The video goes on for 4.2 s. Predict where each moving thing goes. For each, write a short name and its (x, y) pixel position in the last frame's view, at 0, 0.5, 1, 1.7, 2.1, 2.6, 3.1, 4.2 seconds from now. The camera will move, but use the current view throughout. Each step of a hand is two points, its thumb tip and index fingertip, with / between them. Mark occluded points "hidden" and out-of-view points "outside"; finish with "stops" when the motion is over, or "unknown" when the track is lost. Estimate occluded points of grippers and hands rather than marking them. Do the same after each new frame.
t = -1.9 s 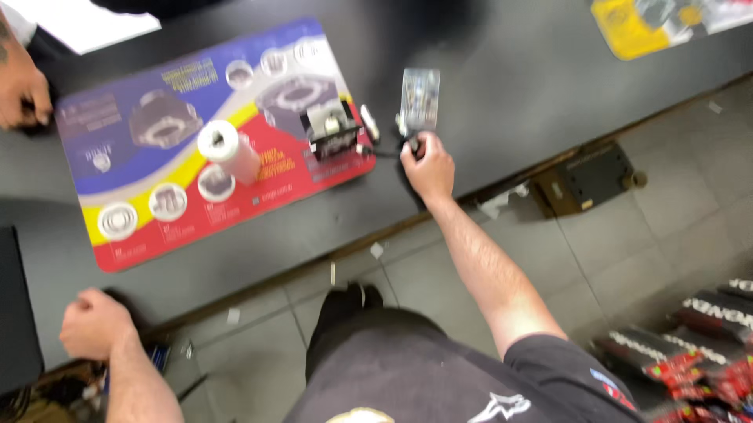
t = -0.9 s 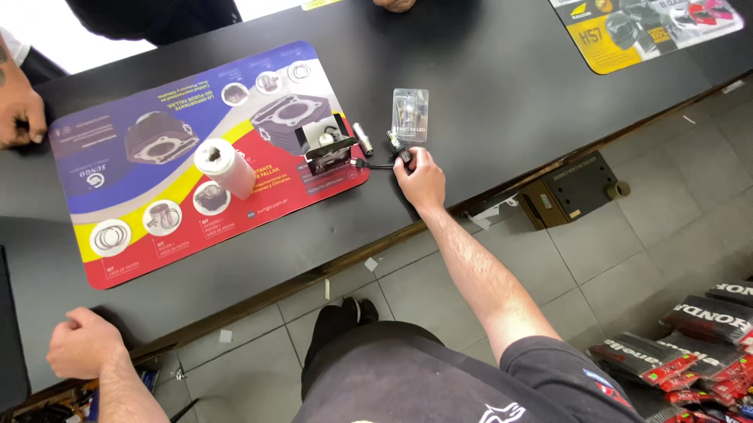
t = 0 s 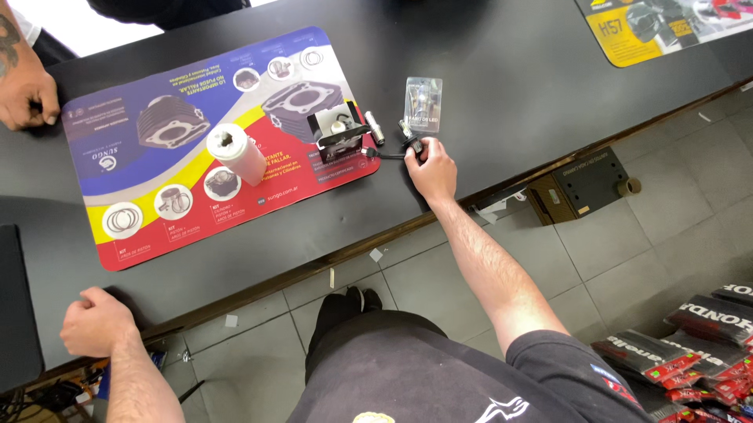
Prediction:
left hand: (76, 294)/(93, 310) (76, 294)/(96, 315) (75, 295)/(97, 316) (74, 296)/(97, 317) (74, 296)/(96, 316) (76, 297)/(98, 318) (77, 296)/(98, 316) (87, 306)/(113, 308)
right hand: (412, 156)/(420, 153) (411, 155)/(424, 150) (407, 165)/(412, 154) (411, 163)/(411, 153) (413, 162)/(412, 153) (413, 160)/(416, 149) (413, 157)/(425, 146) (358, 204)/(355, 200)

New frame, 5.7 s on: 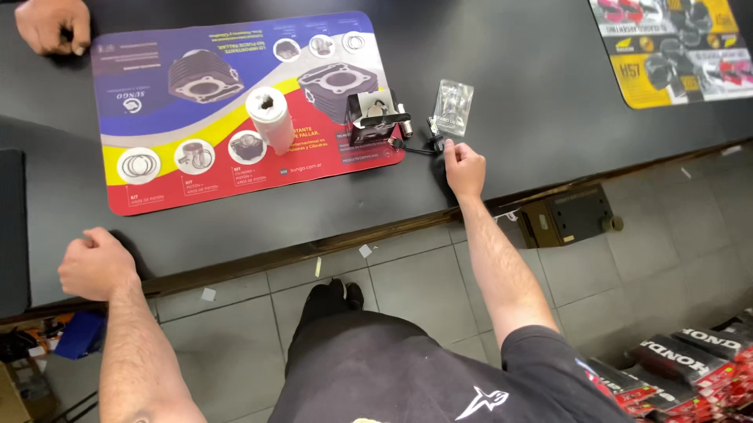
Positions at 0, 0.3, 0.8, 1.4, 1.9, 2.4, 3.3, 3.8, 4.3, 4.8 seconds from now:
black LED headlight bulb with cable: (437, 142) (437, 142) (437, 142) (437, 142) (437, 142) (437, 142) (437, 142) (439, 144) (484, 147) (503, 136)
left hand: (81, 235)/(98, 256) (83, 230)/(95, 245) (85, 231)/(100, 250) (81, 236)/(98, 251) (78, 236)/(95, 250) (75, 237)/(94, 254) (76, 237)/(97, 257) (73, 236)/(93, 260) (223, 211)/(230, 232) (359, 155)/(352, 155)
right hand: (449, 143)/(450, 168) (447, 144)/(451, 167) (424, 161)/(426, 158) (448, 145)/(456, 175) (448, 148)/(457, 173) (446, 144)/(452, 168) (446, 145)/(450, 160) (432, 151)/(445, 149) (481, 155)/(472, 170) (507, 143)/(515, 141)

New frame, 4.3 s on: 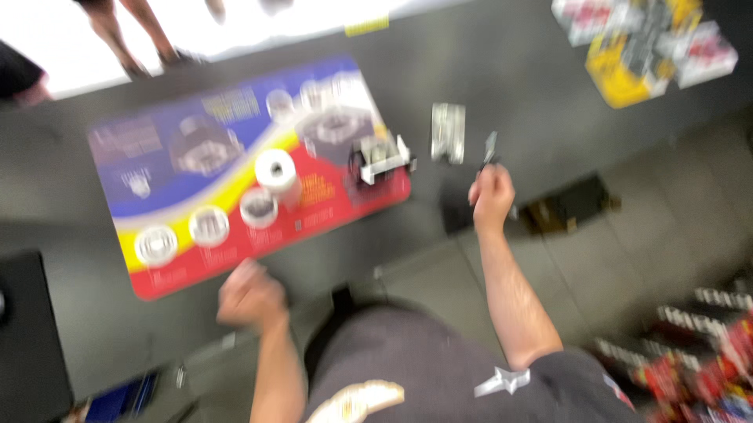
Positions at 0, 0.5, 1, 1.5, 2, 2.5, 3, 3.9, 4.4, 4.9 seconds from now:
black LED headlight bulb with cable: (489, 162) (510, 150) (470, 119) (411, 117) (509, 120) (479, 174) (478, 167) stops
clear blister pack with printed card: (447, 132) (447, 132) (447, 132) (447, 132) (447, 132) (453, 123) (464, 123) (484, 145) (481, 158) (479, 165)
left hand: (251, 273)/(263, 293) (378, 201)/(372, 202) (410, 169)/(405, 175) (387, 175)/(377, 158) (474, 177)/(471, 190) (474, 150)/(447, 116) (488, 140)/(459, 112) (504, 156)/(479, 135) (503, 169)/(477, 151) (501, 171)/(475, 155)
right hand: (489, 173)/(482, 188) (516, 161)/(522, 157) (478, 124)/(477, 107) (420, 125)/(414, 102) (514, 97)/(500, 118) (489, 165)/(483, 167) (483, 139)/(480, 125) (686, 166)/(688, 164) (557, 63)/(548, 65) (495, 50)/(504, 51)

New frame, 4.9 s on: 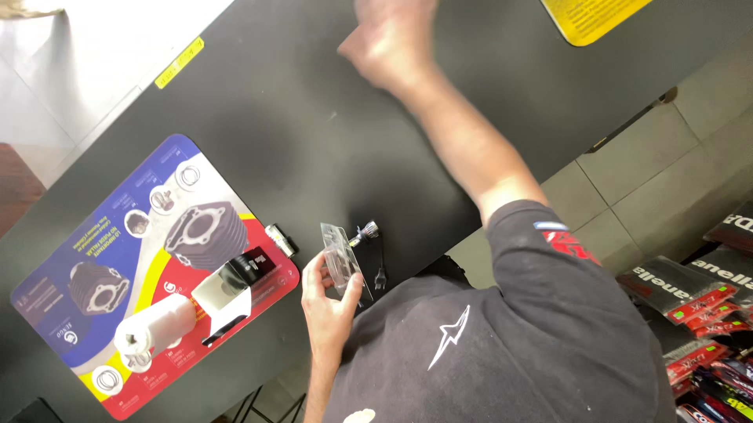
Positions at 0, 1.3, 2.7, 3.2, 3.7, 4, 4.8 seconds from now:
clear blister pack with printed card: (341, 260) (268, 316) outside outside (161, 415) outside outside
small silver LED bulb: (281, 240) (281, 240) hidden hidden hidden hidden (222, 389)
left hand: (356, 280)/(329, 255) (312, 317)/(289, 284) (223, 391)/(205, 372) (212, 397)/(184, 371) (199, 386)/(176, 384) (153, 408)/(130, 406) (146, 412)/(130, 405)
right hand: (333, 73)/(346, 71) (314, 336)/(296, 290) (202, 411)/(184, 400) (202, 410)/(195, 403) (273, 315)/(283, 325) (274, 273)/(272, 254) (218, 405)/(205, 407)

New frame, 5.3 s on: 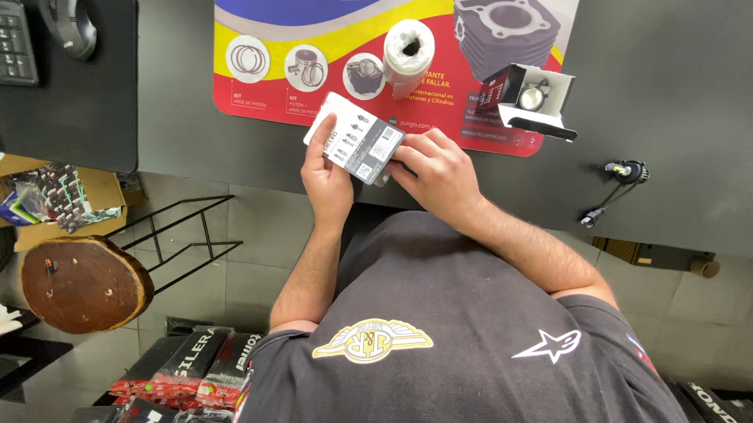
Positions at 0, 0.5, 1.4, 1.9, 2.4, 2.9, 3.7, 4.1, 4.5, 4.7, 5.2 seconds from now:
clear blister pack with printed card: (356, 139) (360, 144) (374, 165) (398, 197) (402, 203) (404, 207) (407, 203) (402, 206) stops
left hand: (343, 149)/(332, 122) (348, 159)/(338, 131) (358, 193)/(330, 150) (375, 200)/(373, 166) (379, 197)/(386, 190) (379, 199)/(382, 198) (375, 194)/(375, 178) (370, 203)/(365, 199) (362, 197)/(362, 195) (363, 201)/(360, 194) (375, 207)/(382, 199)
right hand: (389, 163)/(396, 161) (393, 164)/(401, 164) (397, 186)/(394, 157) (389, 205)/(388, 179) (391, 216)/(397, 202) (381, 214)/(386, 208) (385, 202)/(386, 200) (379, 205)/(382, 206) (378, 210)/(384, 208) (378, 212)/(383, 211) (381, 213)/(384, 202)

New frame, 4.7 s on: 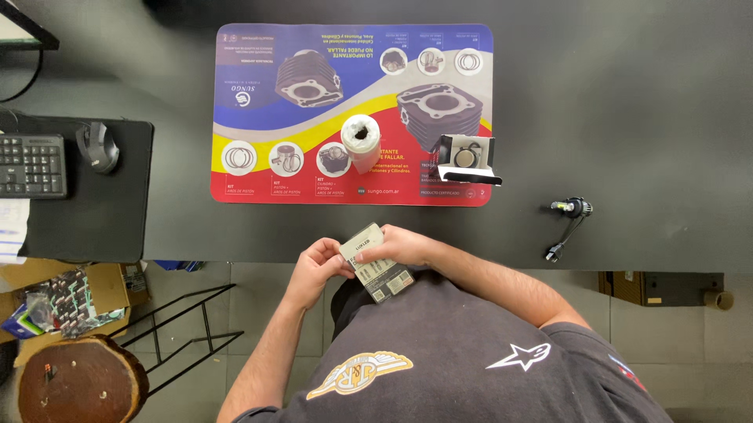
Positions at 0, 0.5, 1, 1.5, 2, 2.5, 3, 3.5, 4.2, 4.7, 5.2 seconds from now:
clear blister pack with printed card: (375, 262) (376, 264) (380, 263) (382, 262) (379, 265) (381, 264) (375, 264) (379, 255) (360, 258) (356, 274) (360, 290)
left hand: (345, 263)/(342, 257) (356, 267)/(361, 259) (362, 272)/(365, 262) (371, 282)/(375, 271) (371, 286)/(375, 270) (371, 289)/(375, 276) (378, 288)/(379, 276) (370, 283)/(371, 271) (346, 276)/(353, 274) (336, 295)/(345, 289) (354, 312)/(359, 304)
right hand: (356, 269)/(362, 268) (358, 269)/(362, 261) (362, 269)/(367, 261) (369, 267)/(374, 262) (368, 270)/(377, 266) (371, 270)/(377, 263) (373, 279)/(376, 264) (373, 269)/(375, 258) (360, 270)/(356, 253) (361, 266)/(404, 202) (359, 314)/(366, 287)

